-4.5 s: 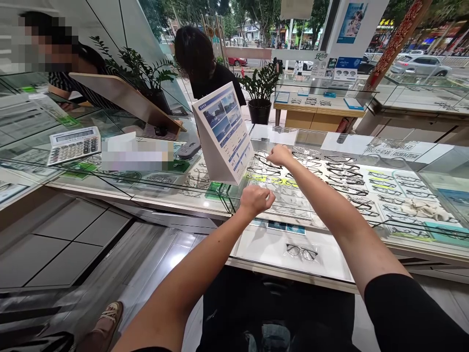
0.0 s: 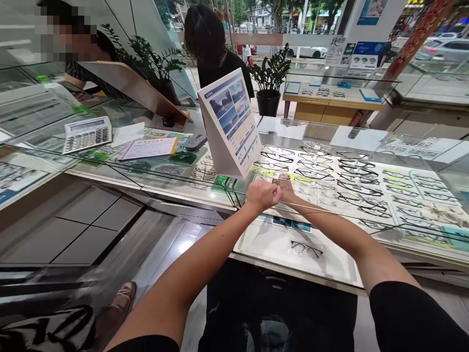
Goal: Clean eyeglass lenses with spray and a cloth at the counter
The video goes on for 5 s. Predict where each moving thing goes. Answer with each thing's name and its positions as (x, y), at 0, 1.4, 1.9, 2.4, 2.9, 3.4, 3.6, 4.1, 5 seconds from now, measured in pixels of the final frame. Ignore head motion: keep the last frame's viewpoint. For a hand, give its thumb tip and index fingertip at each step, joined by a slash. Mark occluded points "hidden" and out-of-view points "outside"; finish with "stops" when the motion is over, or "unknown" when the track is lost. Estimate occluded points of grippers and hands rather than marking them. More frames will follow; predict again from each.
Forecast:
clear-framed eyeglasses: (279, 178) (277, 134) (277, 138) (274, 138) (273, 140) (278, 141) stops
left hand: (277, 188)/(272, 195) (276, 188)/(270, 196) (276, 188)/(270, 197) (276, 188)/(270, 196) (276, 188)/(270, 196) (276, 185)/(271, 194) (277, 184)/(271, 193) (280, 184)/(271, 194) (290, 194)/(275, 201)
right hand: (266, 194)/(270, 190) (284, 138)/(284, 141) (284, 143)/(285, 145) (280, 142)/(281, 144) (279, 143)/(280, 144) (327, 139)/(318, 141) (365, 158)/(356, 161) (371, 189)/(363, 188) (367, 194)/(365, 196)

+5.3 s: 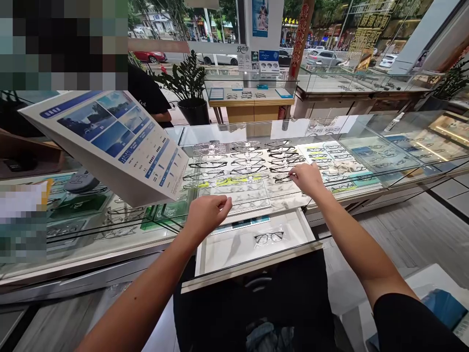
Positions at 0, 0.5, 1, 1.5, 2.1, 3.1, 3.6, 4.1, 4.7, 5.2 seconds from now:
dark-framed eyeglasses with tag: (284, 179) (285, 178) (262, 167) (246, 176) (243, 182) (250, 181) (256, 185) (257, 176) (250, 187) (247, 181)
left hand: (229, 200)/(217, 212) (229, 199)/(217, 213) (238, 177)/(226, 190) (244, 176)/(245, 179) (250, 191)/(243, 186) (242, 181)/(236, 178) (221, 170)/(213, 169) (256, 186)/(251, 187) (252, 184)/(246, 187) (242, 177)/(235, 181)
right hand: (291, 174)/(289, 178) (294, 176)/(290, 177) (267, 160)/(261, 161) (254, 177)/(246, 177) (253, 184)/(248, 182) (251, 182)/(256, 186) (256, 187)/(262, 190) (258, 176)/(260, 179) (259, 174)/(262, 178) (263, 166)/(263, 167)

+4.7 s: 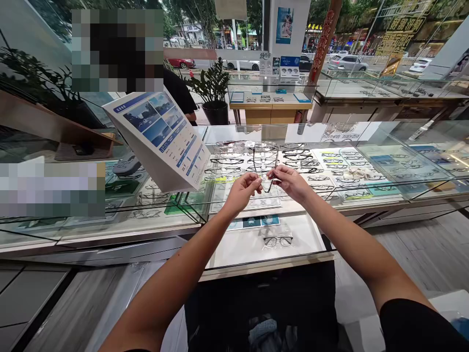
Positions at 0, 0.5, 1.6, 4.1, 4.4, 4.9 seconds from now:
dark-framed eyeglasses with tag: (265, 180) (261, 175) (433, 150) (256, 144) (258, 146) (240, 137)
small spray bottle: (422, 129) (422, 129) hidden (406, 118) (360, 124) (287, 154)
left hand: (266, 179)/(260, 182) (257, 172)/(250, 176) (350, 172)/(350, 174) (264, 166)/(257, 141) (274, 172)/(255, 149) (236, 158)/(245, 147)
right hand: (273, 171)/(276, 175) (278, 163)/(277, 165) (436, 138)/(424, 144) (409, 114)/(418, 106) (364, 113)/(367, 109) (286, 143)/(295, 148)

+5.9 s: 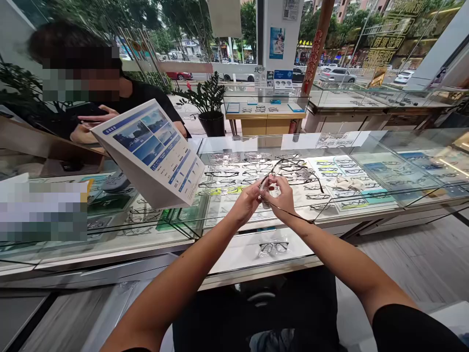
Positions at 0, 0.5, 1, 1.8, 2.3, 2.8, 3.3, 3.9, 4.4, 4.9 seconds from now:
dark-framed eyeglasses with tag: (268, 177) (261, 175) (269, 176) (278, 187) (284, 184) (282, 185) (274, 192) (266, 200) (266, 200) (276, 190)
small spray bottle: (266, 194) (259, 191) (249, 184) (257, 191) (251, 195) (253, 190) (238, 195) (248, 199) (249, 200) (257, 205)
left hand: (258, 187)/(275, 180) (250, 179)/(266, 175) (274, 205)/(265, 178) (280, 216)/(274, 188) (267, 201)/(253, 190) (258, 186)/(255, 177) (231, 171)/(242, 202) (252, 184)/(250, 207) (255, 185)/(250, 210) (267, 199)/(252, 217)
right hand: (260, 188)/(266, 186) (261, 185)/(261, 181) (268, 184)/(260, 185) (272, 187)/(267, 190) (280, 180)/(274, 187) (278, 183)/(272, 189) (269, 192)/(266, 199) (262, 202)/(260, 210) (262, 203)/(261, 212) (272, 189)/(270, 197)

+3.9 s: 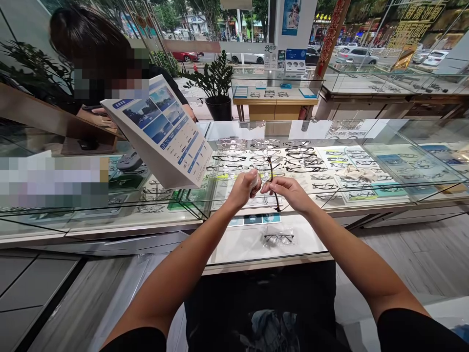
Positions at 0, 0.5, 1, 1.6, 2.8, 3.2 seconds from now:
dark-framed eyeglasses with tag: (273, 184) (272, 184) (283, 174) (296, 165) (382, 155) (432, 155)
small spray bottle: (254, 182) (256, 183) (263, 188) (249, 174) hidden (254, 175)
left hand: (259, 166)/(256, 190) (262, 168)/(255, 193) (274, 183)/(257, 200) (261, 169)/(255, 178) (280, 184)/(271, 170) (355, 176)/(353, 174)
right hand: (269, 184)/(266, 194) (269, 186)/(267, 195) (280, 172)/(276, 181) (293, 162)/(288, 169) (402, 132)/(387, 140) (462, 134)/(435, 144)

